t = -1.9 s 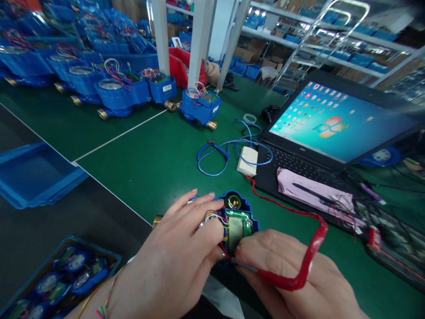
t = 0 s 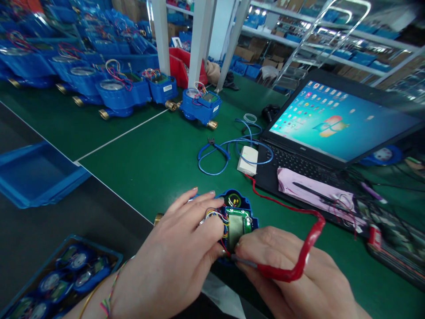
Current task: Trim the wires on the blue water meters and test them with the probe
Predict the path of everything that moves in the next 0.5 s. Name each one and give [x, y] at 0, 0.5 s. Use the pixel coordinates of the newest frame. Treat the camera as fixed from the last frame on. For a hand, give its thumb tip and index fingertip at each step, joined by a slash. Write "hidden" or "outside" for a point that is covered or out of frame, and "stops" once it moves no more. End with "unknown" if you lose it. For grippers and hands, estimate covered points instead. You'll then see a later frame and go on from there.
test probe with red cable: [254, 265] [304, 196]
right hand: [249, 256]/[239, 261] [289, 201]/[281, 186]

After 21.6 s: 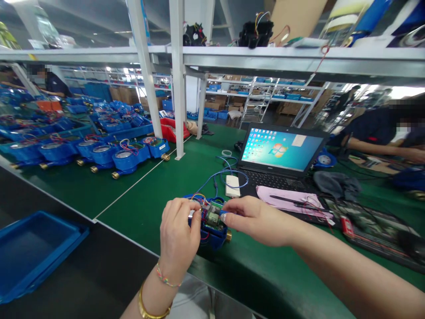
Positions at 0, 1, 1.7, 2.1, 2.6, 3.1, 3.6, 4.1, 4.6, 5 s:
test probe with red cable: [246, 211] [246, 211] [247, 209] [248, 204] [260, 214] [268, 213] [244, 217] [239, 224] [239, 228] [238, 229]
blue-handled cutting pliers: [224, 217] [200, 189] stops
blue water meter: [206, 223] [204, 220] [207, 216] [223, 222] stops
left hand: [195, 209]/[198, 212] [181, 220]/[179, 223] [199, 222]/[193, 199] [220, 232]/[207, 204] [248, 224]/[250, 235] [235, 228]/[241, 249] [177, 221]/[165, 199] [224, 241]/[224, 208] stops
right hand: [223, 219]/[223, 227] [214, 162]/[210, 167] [257, 203]/[254, 205] [253, 206]/[250, 206] [267, 219]/[266, 215] [259, 213]/[256, 212] [242, 219]/[239, 217] [238, 226]/[235, 225] [237, 229]/[233, 226] [237, 228]/[235, 228]

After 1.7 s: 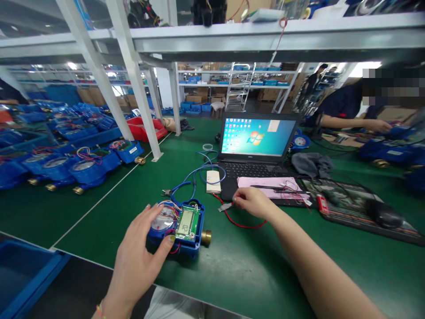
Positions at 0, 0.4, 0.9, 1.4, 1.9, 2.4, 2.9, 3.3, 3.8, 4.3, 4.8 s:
test probe with red cable: [226, 206] [226, 202] [225, 221] [231, 219] [213, 224] [209, 231] [210, 236] [209, 237] [210, 237] [206, 237] [209, 244]
blue water meter: [178, 226] [194, 231] [190, 234] [190, 234] [190, 234] [195, 234] [195, 230] [195, 230] [195, 230] [194, 229] [193, 224]
left hand: [168, 235]/[160, 210] [189, 245]/[174, 214] [210, 236]/[215, 248] [196, 244]/[204, 268] [138, 242]/[122, 217] [199, 251]/[196, 213] [199, 252]/[200, 216] [199, 252]/[198, 215] [198, 251]/[198, 215] [199, 249]/[198, 214] [194, 240]/[196, 211]
right hand: [237, 198]/[234, 201] [232, 202]/[229, 203] [234, 223]/[233, 220] [223, 220]/[223, 217] [211, 226]/[208, 224] [209, 234]/[204, 234] [209, 236]/[203, 235] [208, 236]/[205, 238] [209, 236]/[205, 238] [206, 236]/[199, 240] [208, 240]/[199, 240]

